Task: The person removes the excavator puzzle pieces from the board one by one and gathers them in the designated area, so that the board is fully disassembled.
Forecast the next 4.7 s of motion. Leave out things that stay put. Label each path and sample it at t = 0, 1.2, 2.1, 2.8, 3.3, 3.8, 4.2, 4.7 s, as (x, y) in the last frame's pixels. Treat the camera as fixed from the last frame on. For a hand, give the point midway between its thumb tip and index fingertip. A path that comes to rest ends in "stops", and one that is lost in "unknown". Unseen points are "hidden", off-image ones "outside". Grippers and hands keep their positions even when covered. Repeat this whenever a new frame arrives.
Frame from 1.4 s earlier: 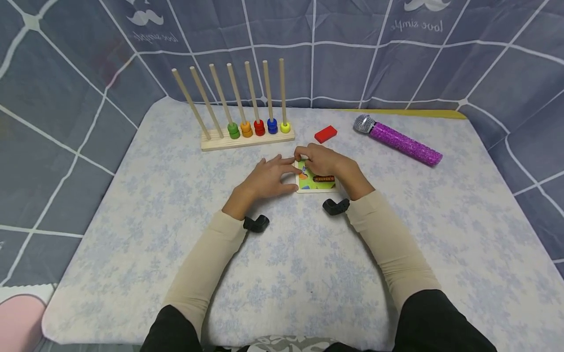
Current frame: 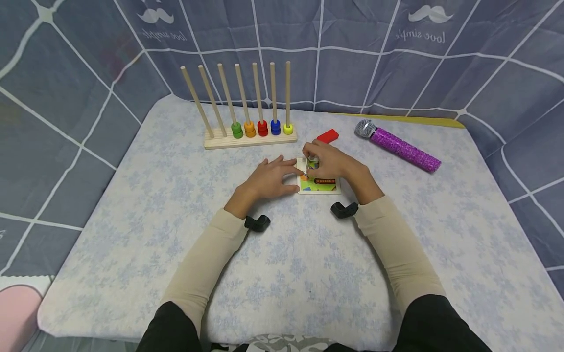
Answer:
green corner puzzle piece with excavator arm: (313, 162) (360, 154) (359, 166) stops
right hand: (304, 167) (354, 158) (357, 168) (312, 165) (308, 167) (308, 167) (314, 163) (315, 163)

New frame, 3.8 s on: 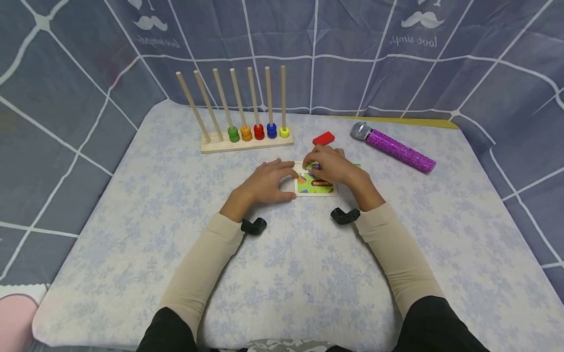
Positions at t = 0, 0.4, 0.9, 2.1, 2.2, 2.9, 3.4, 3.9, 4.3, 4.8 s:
green and blue edge puzzle piece with cab window: (314, 166) (313, 167) (314, 167) (373, 169) stops
right hand: (305, 170) (311, 166) (311, 166) (378, 169) (378, 169) (367, 160) (318, 173) stops

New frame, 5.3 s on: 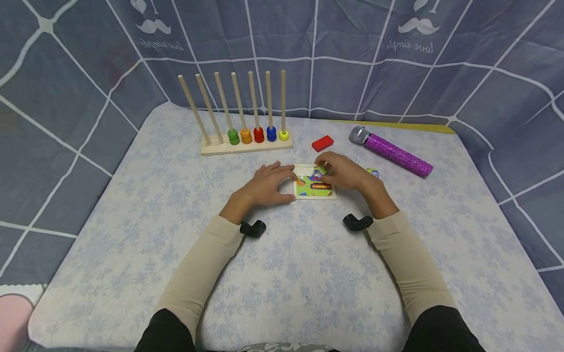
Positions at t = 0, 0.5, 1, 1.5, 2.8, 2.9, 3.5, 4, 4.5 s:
green corner puzzle piece with blue cab rear: (321, 171) (325, 170) (336, 162) (390, 172) stops
right hand: (316, 172) (322, 171) (336, 162) (392, 171) (339, 174) (327, 175) (303, 180) (304, 178) (306, 175)

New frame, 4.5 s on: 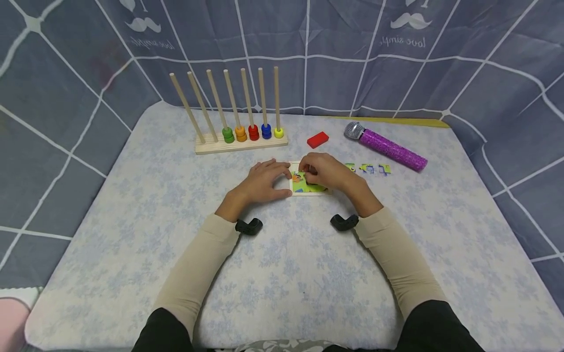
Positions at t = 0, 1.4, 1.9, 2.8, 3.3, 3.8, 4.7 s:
green edge puzzle piece with orange bucket: (299, 177) (351, 179) (351, 180) hidden hidden hidden hidden
right hand: (301, 173) (356, 183) (356, 183) (313, 173) (306, 176) (308, 175) (313, 167)

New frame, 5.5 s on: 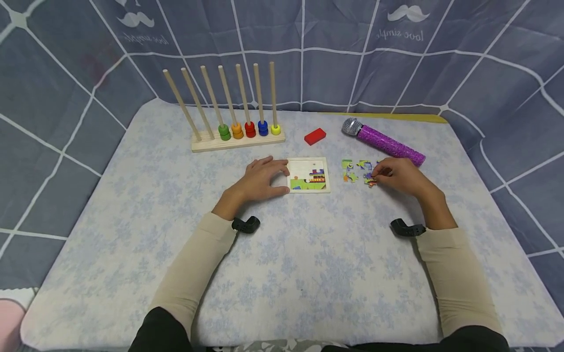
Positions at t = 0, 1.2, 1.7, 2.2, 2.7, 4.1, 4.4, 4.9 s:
purple and red edge puzzle piece with track: (319, 175) (319, 175) (319, 175) (319, 175) (317, 175) (343, 160) (383, 174) (383, 179)
right hand: (373, 177) (368, 177) (369, 177) (328, 178) (316, 176) (346, 162) (384, 174) (388, 182)

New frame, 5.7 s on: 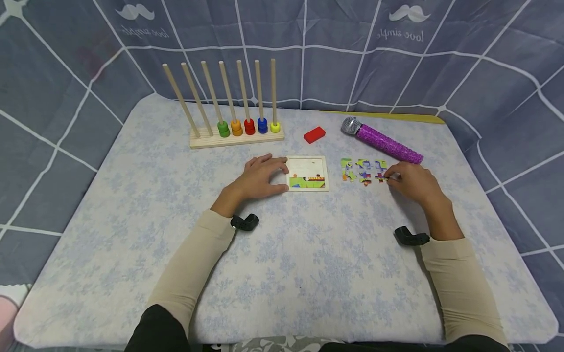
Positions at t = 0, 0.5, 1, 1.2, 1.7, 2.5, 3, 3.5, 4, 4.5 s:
green corner puzzle piece with blue rock: (295, 182) (295, 182) (295, 182) (295, 182) (295, 180) (296, 180) (295, 181) (318, 164) (349, 189) (349, 190)
right hand: (385, 180) (371, 173) (305, 177) (293, 181) (293, 183) (295, 179) (295, 177) (321, 165) (350, 190) (350, 190)

